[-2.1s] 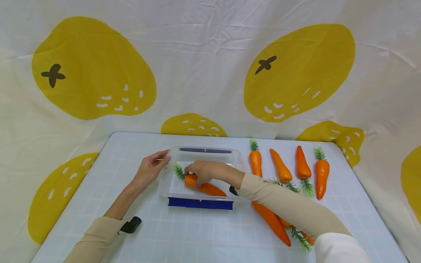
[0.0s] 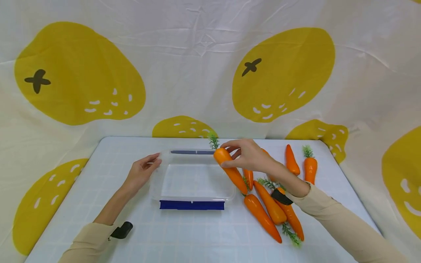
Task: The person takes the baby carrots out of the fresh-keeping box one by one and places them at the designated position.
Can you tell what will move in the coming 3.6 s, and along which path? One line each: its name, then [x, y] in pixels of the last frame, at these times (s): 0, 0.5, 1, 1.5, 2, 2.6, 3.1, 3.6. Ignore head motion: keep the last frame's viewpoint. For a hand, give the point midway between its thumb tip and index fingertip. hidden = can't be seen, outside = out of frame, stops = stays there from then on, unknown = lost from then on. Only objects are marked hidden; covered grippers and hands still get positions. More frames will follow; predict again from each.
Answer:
orange toy carrot with green leaves: [230, 169] [251, 172] [274, 180] [295, 191] [306, 204] [306, 212] [307, 215] [308, 217]
right hand: [220, 159] [244, 160] [270, 166] [291, 178] [302, 191] [300, 199] [299, 202] [299, 204]

